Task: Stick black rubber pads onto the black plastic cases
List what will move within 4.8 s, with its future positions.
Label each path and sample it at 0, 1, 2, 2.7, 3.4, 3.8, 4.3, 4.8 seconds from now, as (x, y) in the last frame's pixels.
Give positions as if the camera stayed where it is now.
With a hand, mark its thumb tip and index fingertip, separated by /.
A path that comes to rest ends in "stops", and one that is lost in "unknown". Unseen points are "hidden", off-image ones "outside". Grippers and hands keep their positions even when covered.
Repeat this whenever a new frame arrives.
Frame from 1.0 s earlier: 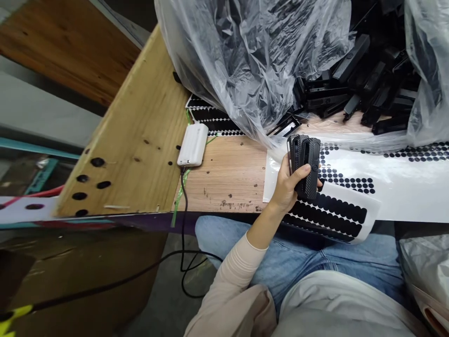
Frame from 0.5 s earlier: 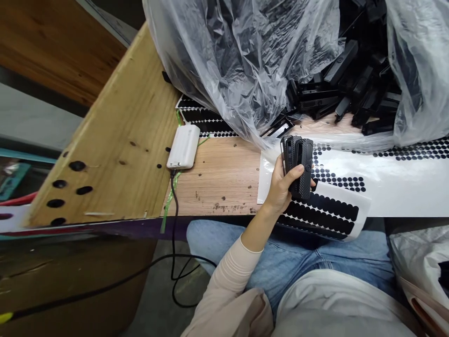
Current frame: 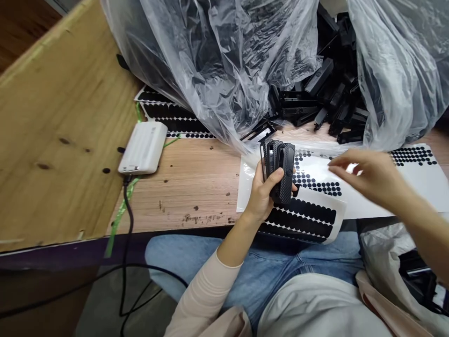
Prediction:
left hand: (285, 167)/(277, 158) (279, 166)/(277, 162) (281, 167)/(277, 164) (275, 164)/(277, 163) (281, 169)/(283, 163) stops
right hand: (322, 173)/(322, 175) (284, 174)/(291, 178) (280, 177)/(291, 178) (299, 191)/(299, 194) (295, 158)/(297, 162) stops

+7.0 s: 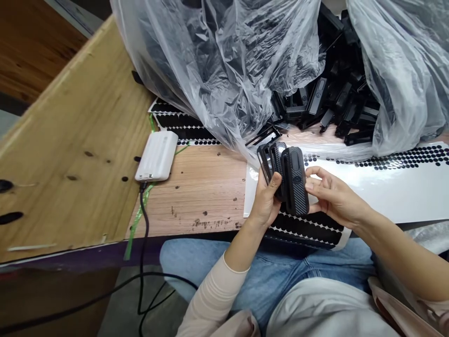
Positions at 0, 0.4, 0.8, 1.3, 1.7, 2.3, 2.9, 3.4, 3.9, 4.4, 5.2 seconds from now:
stack of black plastic cases: (275, 168) (281, 176) (282, 177) (281, 177) (280, 177) (282, 179) (277, 177) (282, 181) stops
black plastic case: (295, 181) (295, 182) (291, 183) (288, 180) (289, 181) (292, 182) (282, 180) (287, 188) stops
left hand: (281, 172)/(277, 157) (290, 175)/(277, 163) (283, 172)/(277, 160) (280, 170)/(278, 164) (282, 171)/(278, 165) (285, 173)/(280, 165) (273, 168)/(279, 166) (280, 176)/(281, 165) (280, 175)/(281, 163) (281, 175)/(281, 162) (282, 175)/(282, 167)
right hand: (305, 183)/(307, 177) (306, 180)/(307, 180) (317, 160)/(315, 163) (299, 185)/(305, 186) (289, 186)/(297, 186) (292, 183)/(299, 186) (301, 199)/(301, 201) (291, 163)/(300, 167) (289, 164)/(297, 168) (289, 167)/(297, 168) (292, 167)/(296, 137)

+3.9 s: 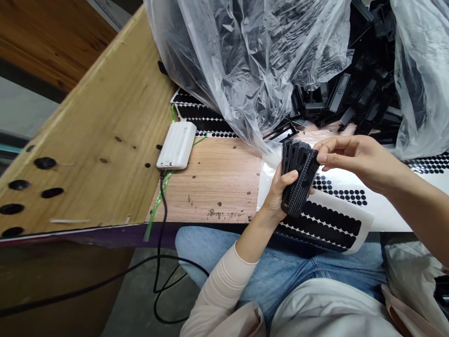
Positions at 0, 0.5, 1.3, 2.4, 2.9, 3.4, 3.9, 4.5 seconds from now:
black plastic case: hidden hidden hidden hidden hidden (374, 121) (368, 114) (309, 173)
left hand: (300, 170)/(298, 159) (300, 170)/(298, 157) (301, 170)/(298, 163) (326, 178)/(315, 173) (329, 200)/(328, 198) (318, 182)/(309, 172) (316, 179)/(313, 174) (314, 175)/(305, 185)
right hand: (313, 158)/(318, 164) (313, 162)/(317, 163) (313, 162)/(319, 131) outside (349, 133)/(355, 123) (365, 123)/(364, 110) (376, 121)/(366, 109) (327, 158)/(324, 158)

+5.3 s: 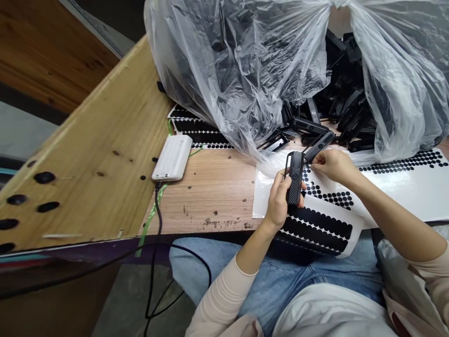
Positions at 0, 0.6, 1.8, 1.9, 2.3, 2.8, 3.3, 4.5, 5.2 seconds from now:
right hand: (314, 167)/(315, 170) (295, 177)/(303, 181) (297, 179)/(302, 174) (299, 176)/(304, 168) (308, 203)/(304, 207) (309, 161)/(313, 166) stops

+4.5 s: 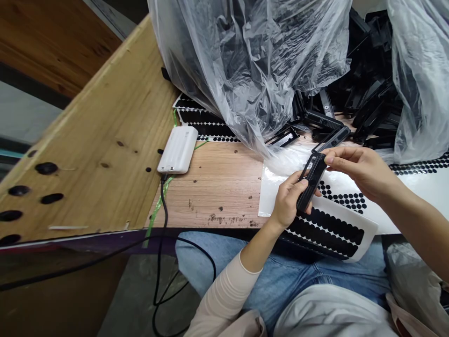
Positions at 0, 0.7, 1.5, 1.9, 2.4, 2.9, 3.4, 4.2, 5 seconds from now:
black plastic case: (310, 181) (310, 181) (300, 175) (298, 173) (292, 175) (293, 176) (295, 176) (292, 175) (299, 181)
black plastic case: (333, 140) (333, 140) (327, 148) (310, 189) (303, 183) (302, 179) (305, 181) (301, 180) (306, 188)
left hand: (309, 178)/(313, 176) (309, 178)/(314, 174) (304, 171)/(306, 172) (293, 167)/(305, 169) (297, 177)/(298, 167) (298, 167)/(301, 170) (304, 169)/(302, 169) (298, 167)/(299, 168) (302, 176)/(308, 172)
right hand: (322, 159)/(323, 163) (321, 159)/(323, 162) (333, 148)/(322, 138) (323, 182)/(296, 181) (321, 169)/(323, 172) (315, 168)/(320, 172) (308, 180)/(312, 182) (313, 172)/(312, 169) (322, 161)/(325, 166)

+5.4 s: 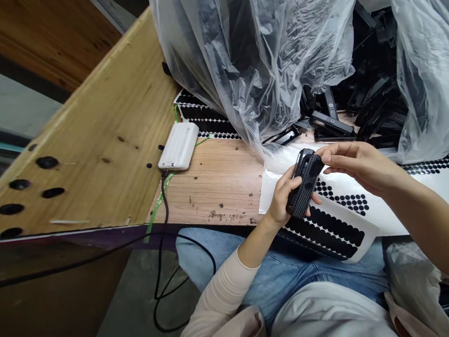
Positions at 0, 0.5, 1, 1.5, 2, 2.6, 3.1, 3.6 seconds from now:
black plastic case: (299, 179) (299, 179) (300, 180) (299, 181) (303, 179) (284, 166) stops
black plastic case: (307, 185) (306, 186) (307, 187) (307, 187) (313, 187) (295, 170) stops
black plastic case: (333, 123) (333, 123) (333, 123) (333, 123) (333, 124) (311, 171) (307, 173) (308, 174)
left hand: (302, 175)/(310, 169) (303, 175)/(309, 169) (303, 176)/(309, 168) (304, 176)/(310, 168) (314, 175)/(309, 172) (306, 169)/(295, 157) (301, 167)/(297, 164) (303, 167)/(297, 165)
right hand: (319, 159)/(321, 165) (317, 161)/(318, 166) (314, 164)/(317, 167) (316, 164)/(319, 166) (331, 138)/(336, 127) (301, 200)/(315, 186) (344, 163)/(343, 165) (332, 171)/(335, 173)

